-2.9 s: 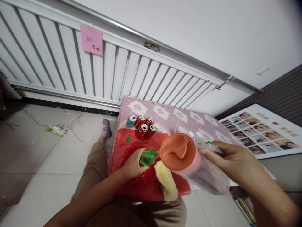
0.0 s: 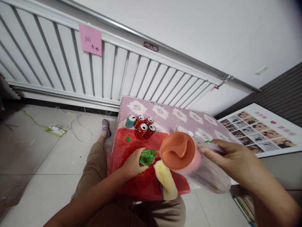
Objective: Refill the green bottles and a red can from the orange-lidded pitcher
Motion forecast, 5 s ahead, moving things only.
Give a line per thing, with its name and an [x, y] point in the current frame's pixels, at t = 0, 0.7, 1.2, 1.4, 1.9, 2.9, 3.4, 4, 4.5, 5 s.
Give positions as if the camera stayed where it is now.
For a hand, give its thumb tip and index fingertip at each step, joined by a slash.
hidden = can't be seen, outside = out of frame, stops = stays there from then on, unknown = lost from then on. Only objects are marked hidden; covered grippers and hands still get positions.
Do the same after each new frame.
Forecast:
orange-lidded pitcher: [194, 162] [195, 162] [194, 162] [194, 162] [194, 162] [193, 162] [193, 162] [193, 162] [193, 162] [183, 163]
right hand: [198, 148]/[203, 151] [198, 148]/[201, 150] [198, 148]/[203, 151] [197, 147]/[202, 152] [197, 147]/[203, 151] [196, 148]/[201, 152] [195, 147]/[201, 152] [195, 147]/[201, 152] [194, 147]/[200, 151] [193, 151]/[194, 154]

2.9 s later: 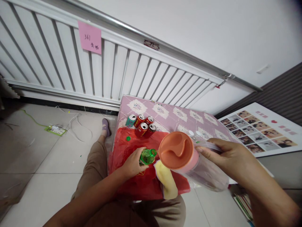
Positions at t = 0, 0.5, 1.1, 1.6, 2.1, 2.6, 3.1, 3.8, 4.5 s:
orange-lidded pitcher: [193, 161] [193, 161] [193, 161] [193, 161] [183, 162] [184, 145] [168, 137] [167, 139] [167, 139]
right hand: [195, 147]/[200, 151] [195, 146]/[200, 151] [194, 146]/[201, 151] [193, 146]/[200, 150] [193, 150]/[194, 153] [204, 145]/[202, 149] [183, 143]/[179, 148] [173, 169]/[172, 166] [149, 191]/[145, 188]

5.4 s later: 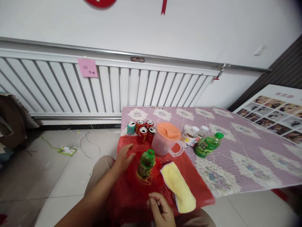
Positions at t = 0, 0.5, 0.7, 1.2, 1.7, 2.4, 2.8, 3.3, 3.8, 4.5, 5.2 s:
green bottle cap: [131, 146] [131, 146] [129, 143] [145, 190] [166, 183] [152, 150] stops
left hand: [133, 154]/[134, 144] [131, 148]/[132, 146] [131, 146]/[132, 143] [147, 192]/[146, 178] [144, 186]/[141, 170] [151, 170]/[146, 151] stops
right hand: [151, 196]/[148, 197] [145, 199]/[142, 200] [148, 200]/[145, 200] [146, 197]/[146, 184] [164, 186]/[164, 178] [153, 153]/[148, 146] [152, 155]/[143, 150] [152, 155]/[144, 152] [146, 152]/[153, 154] [146, 154]/[148, 149] [163, 155]/[156, 149]

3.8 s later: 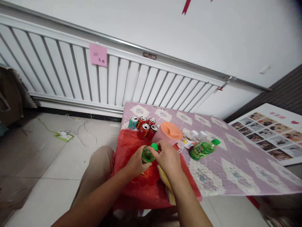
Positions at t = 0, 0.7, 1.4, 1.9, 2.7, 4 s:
yellow cloth: [166, 181] [166, 181] [166, 181] [166, 181] [166, 172] [200, 162]
right hand: [150, 146]/[156, 149] [150, 148]/[152, 144] [166, 151]/[159, 145] [154, 148]/[152, 142] [162, 183]/[168, 167] [194, 163]/[197, 156]

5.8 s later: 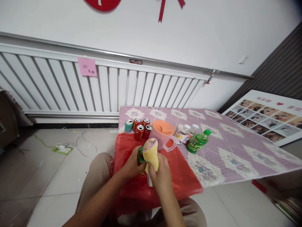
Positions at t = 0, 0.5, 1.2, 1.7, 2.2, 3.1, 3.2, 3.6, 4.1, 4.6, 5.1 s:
yellow cloth: [151, 157] [161, 162] [160, 167] [147, 164] [149, 160] [145, 160] [146, 165] [158, 164] [148, 166] [148, 158] [151, 157]
left hand: [147, 164]/[145, 147] [146, 163]/[138, 145] [143, 165]/[141, 143] [145, 160]/[140, 150] [145, 164]/[144, 147] [145, 161]/[140, 147] [143, 161]/[137, 144] [138, 161]/[140, 145] unknown
right hand: [151, 163]/[153, 153] [159, 167]/[164, 157] [162, 175]/[163, 162] [151, 176]/[148, 160] [152, 169]/[155, 154] [146, 167]/[149, 155] [149, 173]/[150, 160] [157, 163]/[163, 154] [148, 161]/[151, 154] [148, 155]/[153, 149] [151, 155]/[155, 148]

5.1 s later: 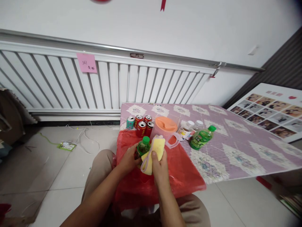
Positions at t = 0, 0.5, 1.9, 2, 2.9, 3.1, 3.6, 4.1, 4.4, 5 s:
yellow cloth: [153, 154] [152, 159] [153, 158] [153, 153] [147, 155] [149, 161] [148, 156] [148, 154] [146, 164] [168, 182]
right hand: [153, 152]/[157, 145] [152, 155]/[154, 150] [152, 153]/[156, 148] [153, 151]/[158, 144] [146, 154]/[153, 145] [149, 156]/[153, 150] [147, 154]/[152, 146] [149, 152]/[154, 144] [147, 158]/[148, 154] [170, 174]/[167, 168]

